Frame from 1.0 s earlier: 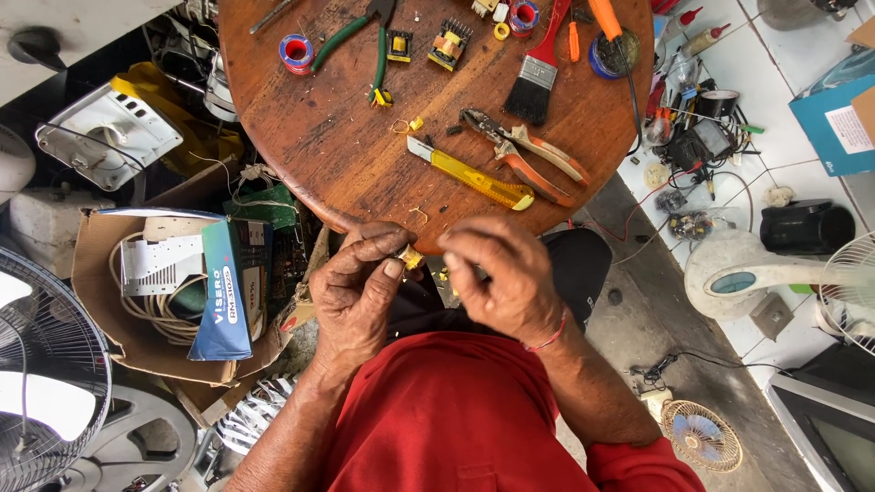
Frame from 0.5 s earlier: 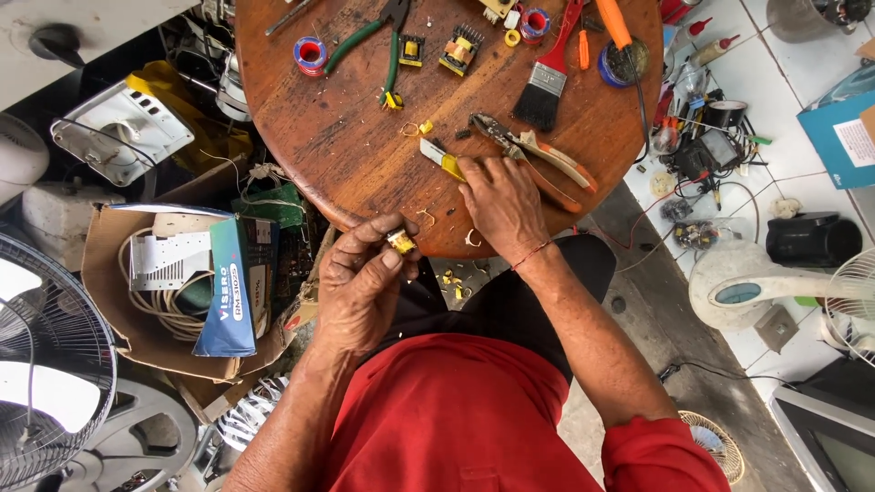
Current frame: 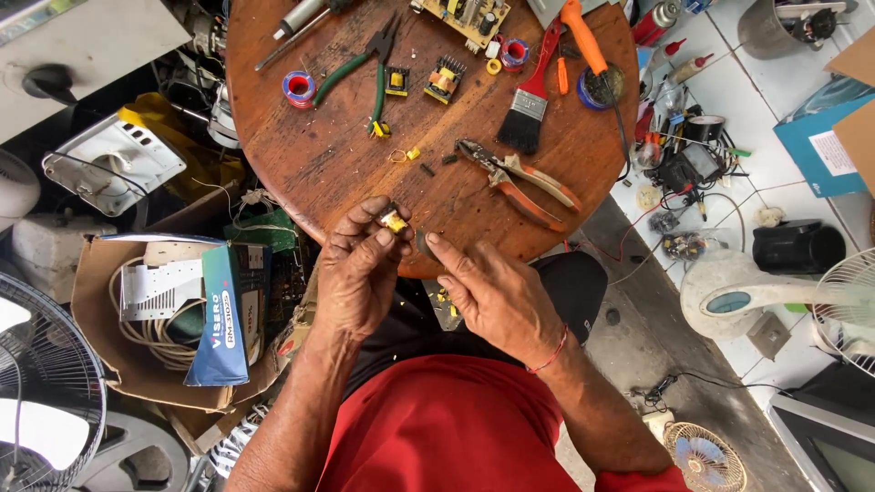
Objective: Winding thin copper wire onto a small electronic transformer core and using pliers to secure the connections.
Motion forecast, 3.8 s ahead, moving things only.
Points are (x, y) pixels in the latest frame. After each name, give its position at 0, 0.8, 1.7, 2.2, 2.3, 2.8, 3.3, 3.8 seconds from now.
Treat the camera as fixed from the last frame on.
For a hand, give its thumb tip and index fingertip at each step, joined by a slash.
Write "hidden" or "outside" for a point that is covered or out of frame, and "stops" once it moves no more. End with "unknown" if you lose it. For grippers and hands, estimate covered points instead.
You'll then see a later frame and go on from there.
small yellow and black transformer: (394, 221) (394, 231) (398, 238) (410, 244) (408, 247) (396, 252) (400, 257) (413, 270)
yellow utility knife: (429, 249) (414, 261) hidden hidden hidden (443, 293) (429, 288) (436, 298)
left hand: (390, 234)/(387, 201) (395, 240)/(387, 205) (426, 232)/(414, 222) (410, 259)/(394, 233) (414, 260)/(394, 239) (401, 269)/(388, 234) (406, 272)/(391, 240) (424, 282)/(399, 268)
right hand: (443, 280)/(428, 241) (438, 286)/(414, 252) (430, 285)/(409, 249) (454, 287)/(426, 246) (444, 277)/(420, 236) (446, 304)/(427, 245) (433, 299)/(407, 250) (446, 296)/(417, 258)

